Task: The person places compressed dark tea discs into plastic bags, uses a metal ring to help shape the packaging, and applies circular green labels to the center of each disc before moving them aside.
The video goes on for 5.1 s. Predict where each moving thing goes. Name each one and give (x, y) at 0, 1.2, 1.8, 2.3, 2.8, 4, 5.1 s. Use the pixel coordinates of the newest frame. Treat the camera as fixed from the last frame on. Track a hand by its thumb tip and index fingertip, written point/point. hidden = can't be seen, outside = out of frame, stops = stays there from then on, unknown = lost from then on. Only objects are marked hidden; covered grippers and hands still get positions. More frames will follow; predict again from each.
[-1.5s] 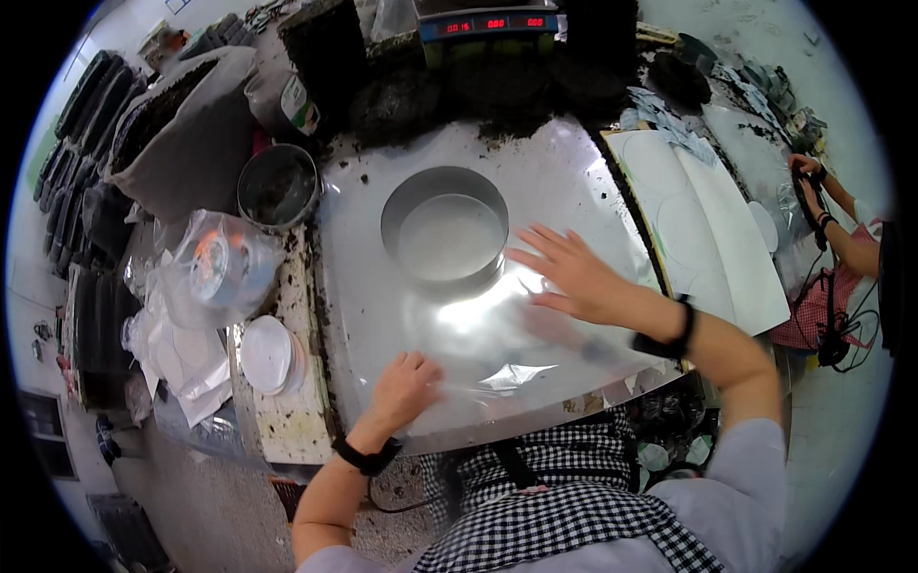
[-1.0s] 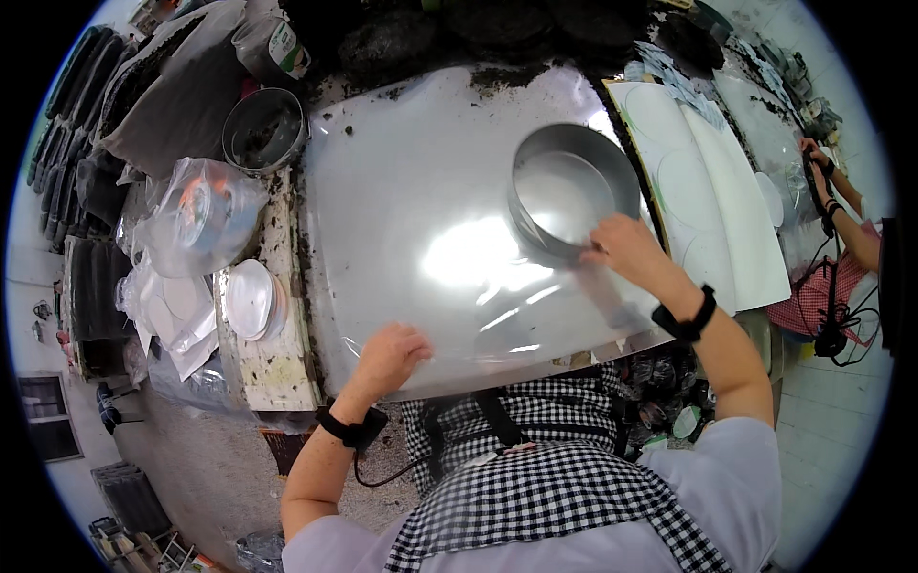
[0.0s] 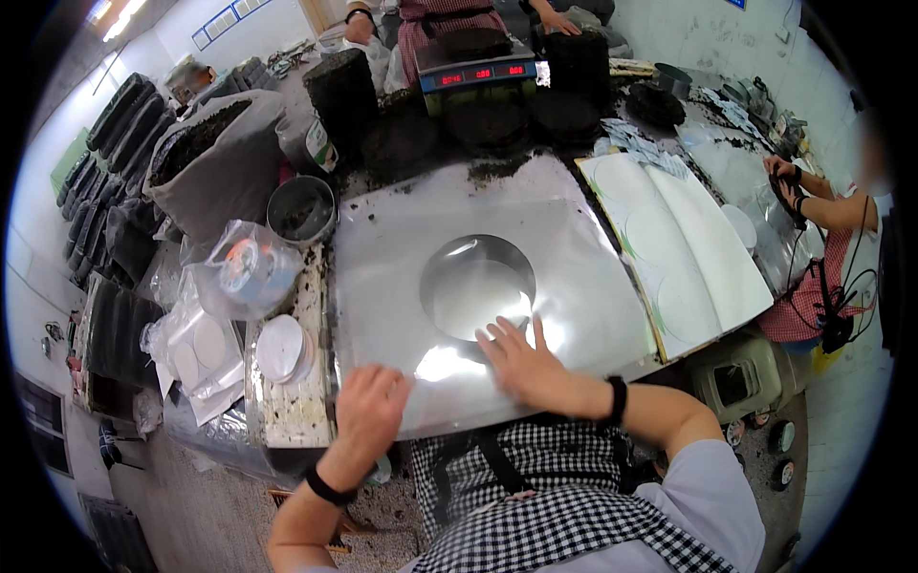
round orange label with white back: (281, 347) (284, 350) (444, 257) (394, 247) (324, 364) (328, 341) (483, 276)
dark tea disc: (491, 126) (491, 127) (541, 135) (557, 149) (566, 159) (583, 164) (488, 206)
left hand: (404, 392)/(410, 381) (297, 375)/(291, 372) (423, 297)/(423, 292) (382, 283)/(384, 288) (294, 359)/(287, 364) (337, 372)/(333, 342) (405, 248)/(379, 226)
right hand: (499, 390)/(499, 373) (499, 124)/(495, 121) (605, 131)/(592, 129) (632, 156)/(616, 152) (640, 166)/(626, 162) (656, 175)/(641, 169) (565, 242)/(556, 230)

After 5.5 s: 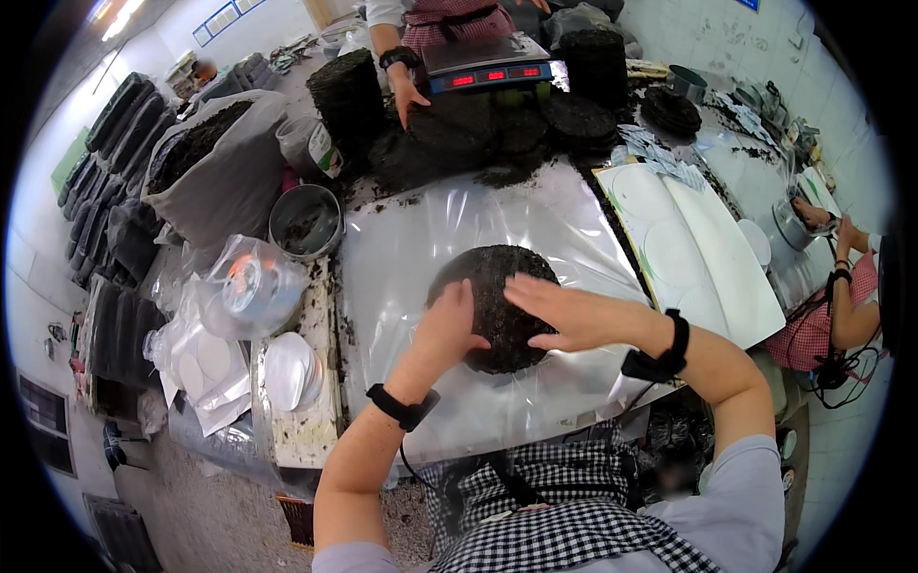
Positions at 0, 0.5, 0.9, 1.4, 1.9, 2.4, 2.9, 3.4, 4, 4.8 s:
dark tea disc: (516, 129) (516, 129) (516, 129) (516, 129) (520, 132) (511, 130) (462, 97) (508, 304) (547, 245) (572, 198)
chipped dark tea disc: hidden hidden hidden hidden hidden hidden (472, 136) (491, 220) (509, 320) (495, 295)
dark tea disc: (452, 126) (452, 126) (452, 126) (452, 126) (447, 111) (395, 140) stops
left hand: (484, 342)/(466, 280) (491, 344)/(483, 305) (536, 365)/(507, 361) (467, 199)/(477, 139) (449, 141)/(472, 114) (401, 183)/(422, 148) (381, 128)/(400, 138) (426, 277)/(448, 278) (459, 262)/(436, 228) (440, 280)/(418, 243)
right hand: (537, 347)/(518, 298) (524, 330)/(520, 308) (508, 228)/(502, 230) (512, 171)/(517, 131) (511, 181)/(508, 139) (516, 161)/(510, 133) (520, 165)/(488, 116) (572, 287)/(553, 282) (622, 226)/(598, 227) (633, 215)/(611, 211)

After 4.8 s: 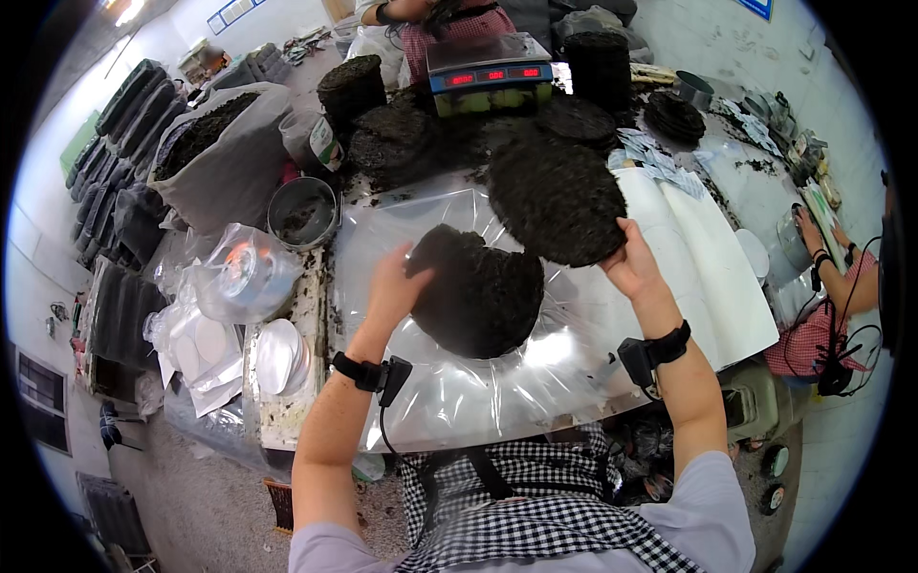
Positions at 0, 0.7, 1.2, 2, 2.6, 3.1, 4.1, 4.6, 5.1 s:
clear plastic wrapping sheet: (485, 315) (485, 315) (485, 315) (485, 315) (485, 315) (485, 315) (485, 275) (482, 298) (470, 299)
dark tea disc: (556, 198) (554, 193) (474, 299) (479, 299) (474, 298) (474, 295) (474, 290) (473, 294) (480, 297)
left hand: (425, 273)/(405, 237) (490, 304)/(494, 287) (436, 300)/(421, 271) (455, 320)/(453, 305) (339, 216)/(343, 217) (362, 317)/(375, 294) (470, 300)/(473, 275) (472, 300)/(466, 256) (477, 298)/(474, 289)
right hand: (619, 217)/(598, 212) (615, 247)/(603, 216) (512, 340)/(485, 309) (468, 349)/(454, 319) (459, 342)/(447, 317) unknown

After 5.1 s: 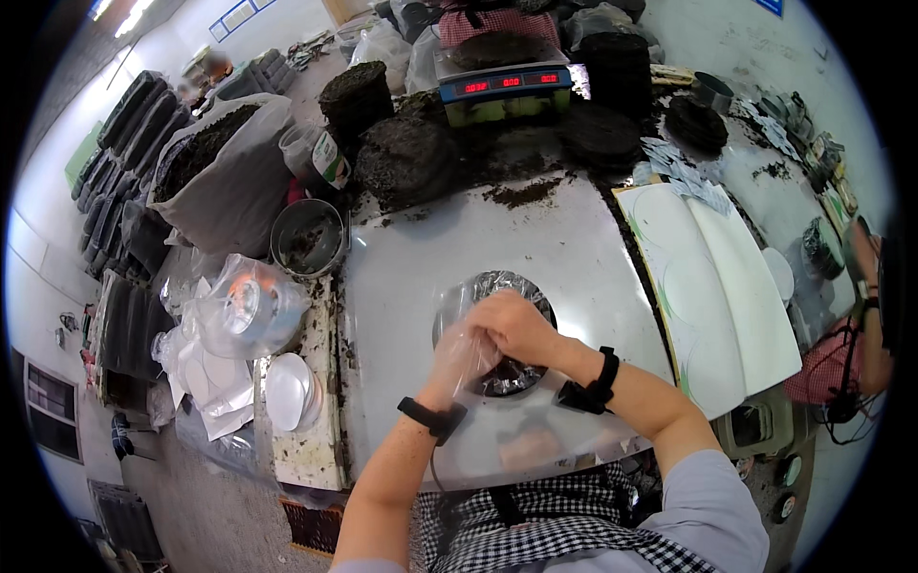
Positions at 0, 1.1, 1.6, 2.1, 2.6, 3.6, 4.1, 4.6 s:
clear plastic wrapping sheet: (491, 329) (504, 337) (501, 335) (500, 349) (505, 336) stops
small white desiccant packet: hidden hidden hidden (689, 188) (517, 329) (501, 329) (505, 329) (519, 328)
round green label: hidden hidden hidden hidden hidden (708, 372) (700, 373) (565, 315)
left hand: (498, 332)/(495, 322) (493, 347)/(499, 330) (506, 354)/(506, 332) (505, 366)/(504, 348) (508, 357)/(506, 315) (494, 358)/(495, 332) (499, 360)/(499, 331) (515, 356)/(508, 330)
right hand: (485, 326)/(476, 325) (519, 344)/(506, 337) (537, 344)/(511, 337) (682, 191)/(681, 191) (535, 352)/(522, 342) (733, 361)/(734, 350) (732, 360)/(734, 366) (540, 294)/(566, 284)

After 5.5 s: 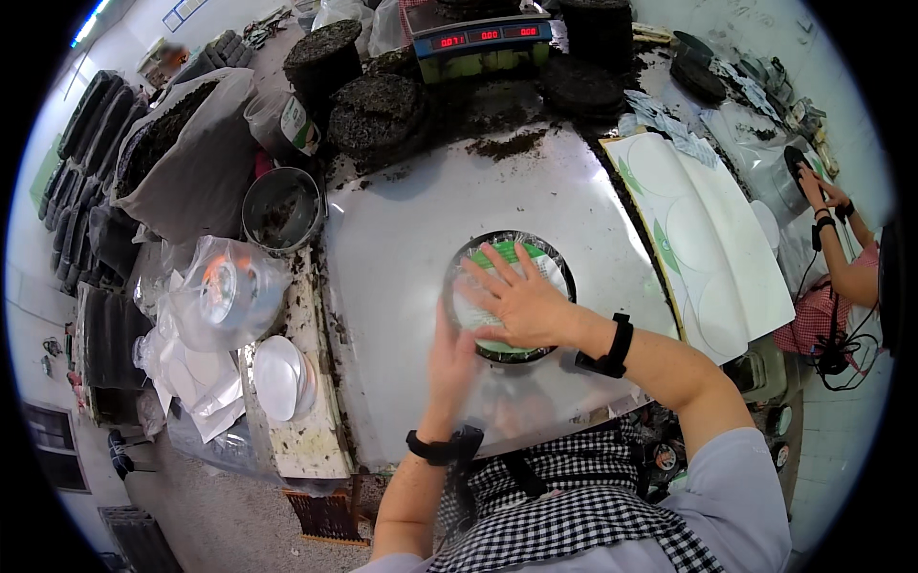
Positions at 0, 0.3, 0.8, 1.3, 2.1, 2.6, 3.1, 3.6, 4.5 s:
metal ring mold: (511, 301) (507, 304) (542, 293) (355, 256) (469, 249) (590, 249) (622, 279) (532, 446) (504, 298)
clear plastic wrapping sheet: (511, 297) (511, 297) (535, 291) (523, 303) hidden hidden hidden hidden hidden
dark tea disc: (511, 297) (511, 297) (535, 291) (523, 307) hidden hidden hidden hidden hidden
round green label: (511, 295) (505, 300) (516, 269) (520, 290) hidden hidden hidden hidden hidden
clear plastic wrapping sheet: hidden hidden hidden (508, 304) (486, 298) (498, 309) (496, 317) (497, 301) (497, 296)
left hand: (470, 327)/(446, 297) (456, 314)/(444, 298) (502, 302)/(503, 285) (332, 317)/(342, 315) (451, 425)/(443, 415) (444, 377)/(435, 375) (445, 429)/(438, 425) (436, 362)/(422, 357) (463, 470)/(470, 451)
right hand: (479, 330)/(464, 283) (491, 347)/(472, 296) (508, 341)/(490, 298) (492, 268)/(481, 225) (497, 311)/(503, 295) (626, 306)/(626, 291) (664, 342)/(663, 323) (593, 488)/(599, 470) (664, 399)/(655, 363)

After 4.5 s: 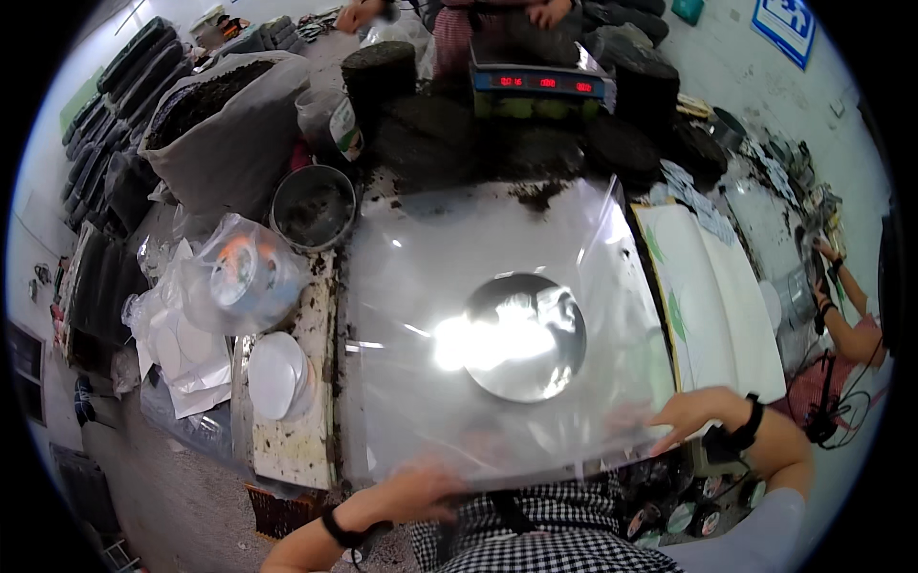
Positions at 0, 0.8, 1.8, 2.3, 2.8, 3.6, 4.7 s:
dark tea disc: (425, 135) (420, 132) (534, 324) (514, 339) (511, 320) (525, 334) hidden
dark tea disc: hidden hidden (438, 139) (438, 139) (438, 139) (420, 141) (527, 334)
left hand: (449, 501)/(459, 484) (283, 398)/(279, 388) (453, 372)/(457, 372) (499, 379)/(487, 299) (503, 357)/(495, 323) (554, 406)/(533, 404) (452, 330)/(457, 299)
right hand: (655, 458)/(649, 423) (451, 157)/(433, 135) (589, 360)/(572, 341) (549, 359)/(542, 314) (540, 346)/(529, 323) (431, 194)/(408, 142) (559, 388)/(523, 348)

